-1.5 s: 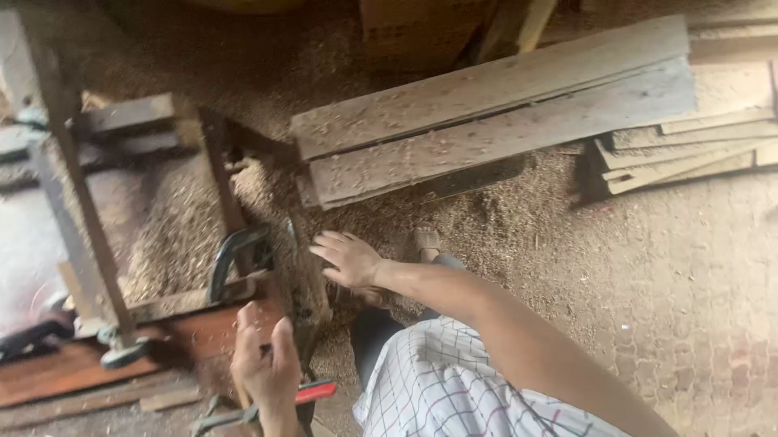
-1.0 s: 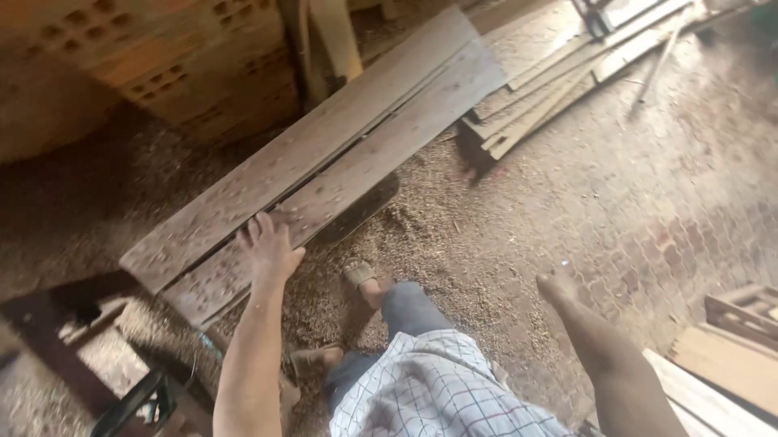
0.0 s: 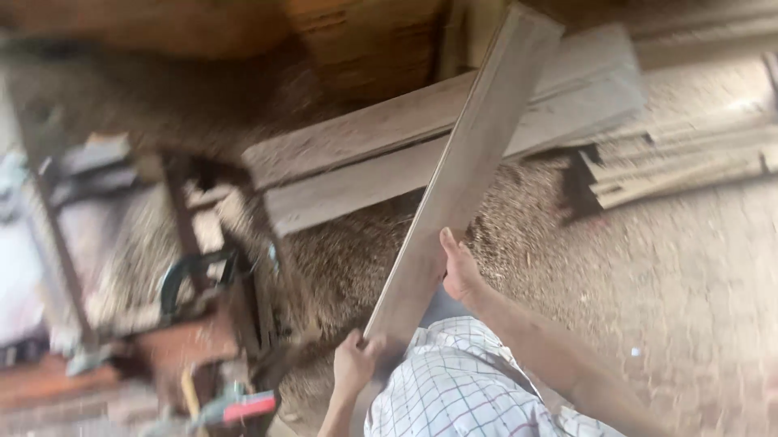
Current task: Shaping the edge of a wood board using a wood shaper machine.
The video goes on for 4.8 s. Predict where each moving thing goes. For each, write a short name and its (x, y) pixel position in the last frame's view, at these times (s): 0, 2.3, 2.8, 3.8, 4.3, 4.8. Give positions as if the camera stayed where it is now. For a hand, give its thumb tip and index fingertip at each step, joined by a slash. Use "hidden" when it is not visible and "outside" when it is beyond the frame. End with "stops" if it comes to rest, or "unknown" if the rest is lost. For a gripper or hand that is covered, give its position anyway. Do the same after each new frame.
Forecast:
long pale wooden board: (447, 206) outside outside outside outside outside
red-handled toggle clamp: (219, 410) (219, 410) (244, 379) (285, 375) (258, 378) (278, 358)
left hand: (382, 338)/(367, 347) outside (223, 418)/(244, 434) (274, 397)/(247, 394) (269, 390)/(246, 387) (269, 392)/(240, 384)
right hand: (449, 231)/(435, 232) (243, 331)/(221, 314) (269, 409)/(275, 376) (224, 362)/(204, 354) (267, 420)/(269, 378) (291, 391)/(299, 365)

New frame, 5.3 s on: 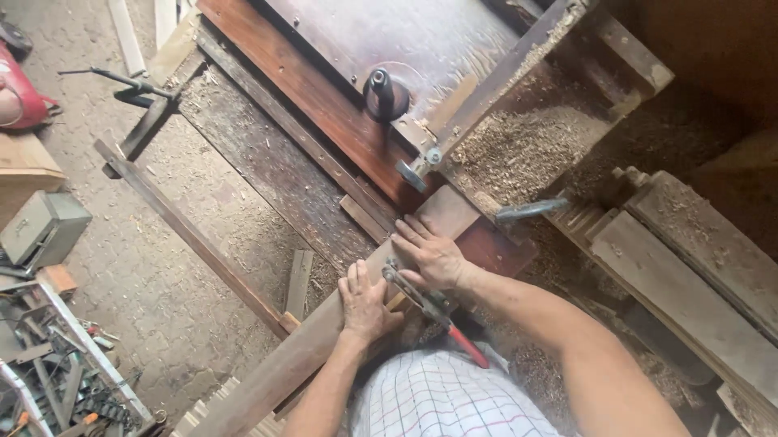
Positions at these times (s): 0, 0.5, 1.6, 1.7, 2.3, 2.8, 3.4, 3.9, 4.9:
long pale wooden board: (319, 334) (263, 250) (236, 246) (236, 242) (236, 236) (235, 237) (228, 227) (207, 226) (259, 369)
reddish wooden sliding carriage: (359, 318) (307, 250) (289, 244) (287, 240) (288, 236) (288, 237) (275, 230) (255, 227) (334, 281)
red-handled toggle clamp: (435, 311) (364, 233) (348, 218) (348, 217) (343, 216) (342, 215) (332, 202) (305, 177) (398, 293)
left hand: (400, 309)/(384, 274) (341, 245)/(322, 216) (322, 231)/(305, 194) (321, 231)/(305, 190) (317, 227)/(301, 190) (315, 226)/(301, 186) (307, 214)/(291, 178) (294, 197)/(273, 149) (249, 350)/(255, 339)
right hand: (397, 264)/(392, 227) (338, 196)/(330, 159) (319, 182)/(309, 147) (318, 180)/(309, 146) (318, 179)/(307, 146) (315, 178)/(304, 144) (306, 166)/(299, 137) (315, 194)/(317, 184) (420, 325)/(417, 296)

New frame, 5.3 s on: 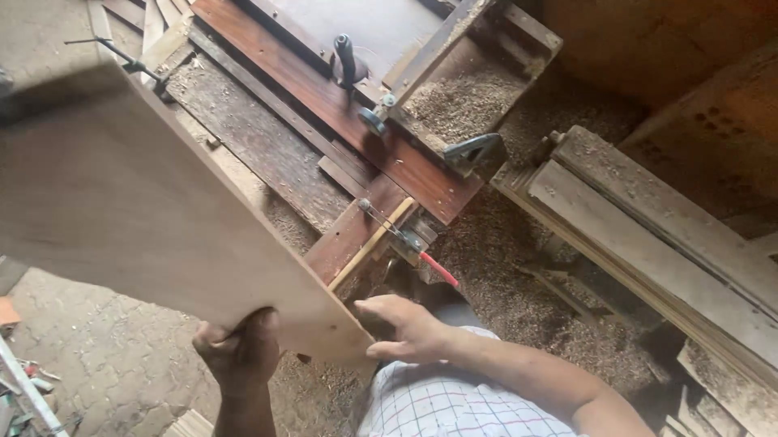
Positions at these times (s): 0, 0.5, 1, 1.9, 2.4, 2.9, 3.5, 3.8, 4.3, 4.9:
long pale wooden board: (219, 249) (395, 232) (509, 267) (466, 234) (449, 218) (443, 203) (418, 173) (402, 160) (411, 175) (414, 194)
left hand: (268, 306)/(267, 304) (361, 231)/(372, 244) (501, 279)/(495, 291) (354, 136)/(329, 155) (346, 119)/(325, 141) (337, 110)/(319, 127) (309, 86)/(295, 102) (296, 76)/(283, 90) (298, 91)/(279, 108) (351, 135)/(331, 153)
right hand: (373, 346)/(362, 304) (502, 307)/(505, 311) (573, 297)/(582, 312) (566, 299)/(583, 316) (560, 286)/(576, 313) (548, 272)/(565, 293) (515, 234)/(537, 261) (495, 217)/(518, 243) (481, 208)/(519, 216) (584, 333)/(594, 367)

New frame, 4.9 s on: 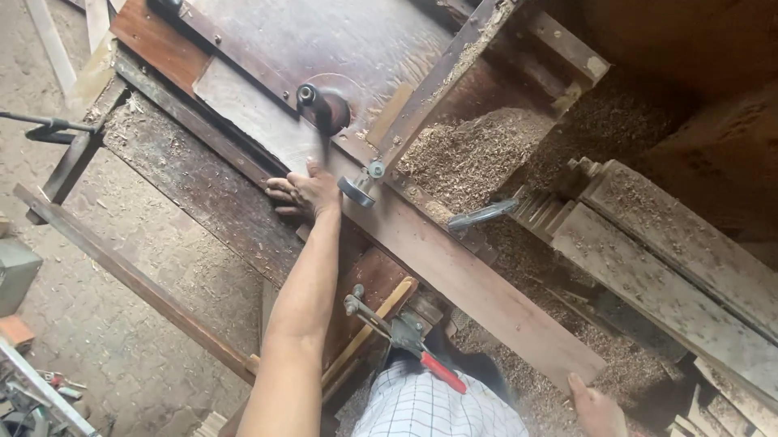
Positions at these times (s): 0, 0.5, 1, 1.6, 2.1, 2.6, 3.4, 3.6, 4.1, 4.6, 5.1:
long pale wooden board: (395, 222) (314, 148) (240, 112) (213, 115) (230, 134) (202, 89) (220, 102) (229, 100) (254, 102) (260, 93) (260, 97)
left hand: (310, 159)/(289, 178) (277, 119)/(260, 139) (214, 83)/(209, 105) (280, 129)/(254, 152) (299, 154)/(283, 173) (251, 104)/(243, 124) (343, 179)/(329, 198) (339, 183)/(329, 201) (330, 173)/(324, 191) (310, 157)/(309, 174) (296, 147)/(295, 162)
right hand: (577, 373)/(582, 399) (554, 337)/(570, 374) (495, 296)/(508, 335) (470, 287)/(476, 315) (458, 292)/(468, 314) (410, 239)/(416, 261) (383, 230)/(385, 234) (383, 230)/(384, 238) (472, 242)/(521, 213) (463, 240)/(516, 209) (463, 237)/(514, 206)

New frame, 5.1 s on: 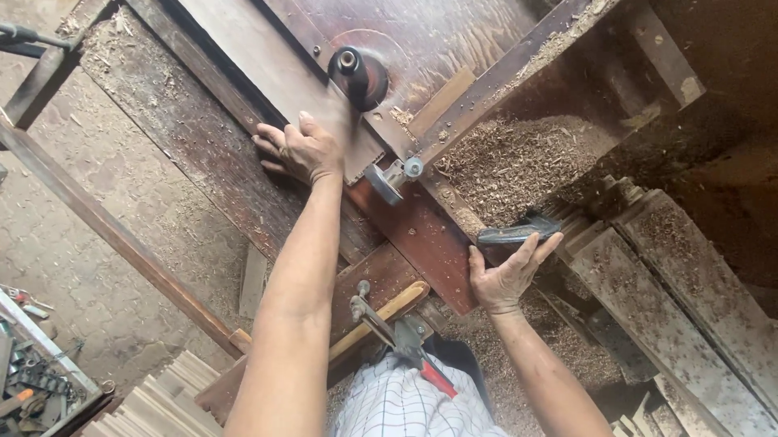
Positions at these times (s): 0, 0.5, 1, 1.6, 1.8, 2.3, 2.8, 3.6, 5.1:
long pale wooden board: (270, 67) (265, 50) (254, 28) outside outside outside hidden hidden hidden
long pale wooden board: (669, 334) (669, 334) (669, 334) (669, 334) (669, 334) (669, 334) (669, 334) (724, 410) outside
left hand: (304, 112)/(301, 127) (282, 86)/(285, 102) (245, 49)/(254, 65) (256, 60)/(242, 62) outside (285, 291)/(275, 270) (516, 403)/(520, 365) (568, 360)/(570, 327) outside
right hand: (472, 248)/(539, 234) (474, 244)/(539, 228) (471, 242)/(537, 225) (473, 238)/(541, 220) (473, 239)/(541, 224) (467, 254)/(540, 246) (509, 370)/(512, 351) (537, 406)/(530, 397) outside

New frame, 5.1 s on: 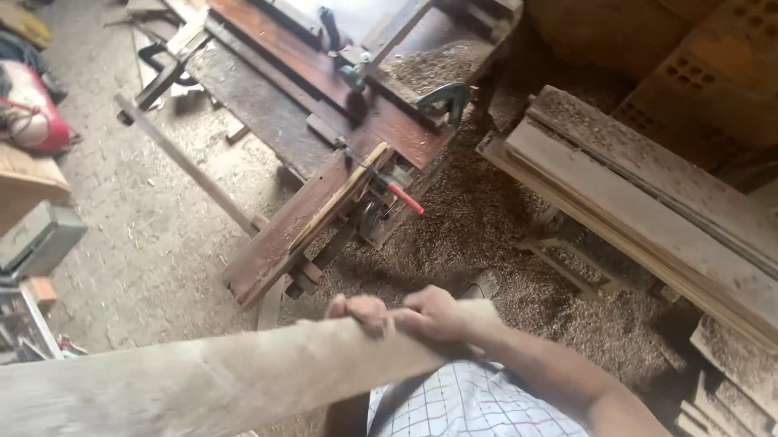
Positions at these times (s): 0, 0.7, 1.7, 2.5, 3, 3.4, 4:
long pale wooden board: (292, 367) (382, 370) (331, 326) (299, 281) (294, 276) (301, 274) (309, 263)
red-handled toggle clamp: (377, 177) (377, 177) (377, 177) (377, 177) (377, 177) (377, 177) (385, 198)
left hand: (312, 320)/(346, 315) (377, 386)/(363, 391) (320, 354)/(334, 380) (325, 236)/(317, 259) (345, 240)/(321, 247) (381, 242)/(360, 229) (381, 240)/(364, 229)
right hand: (400, 317)/(411, 320) (379, 352)/(397, 328) (432, 205)/(430, 187) (379, 212)/(382, 199) (365, 192)/(359, 175) (373, 188)/(366, 175) (421, 251)/(426, 227)

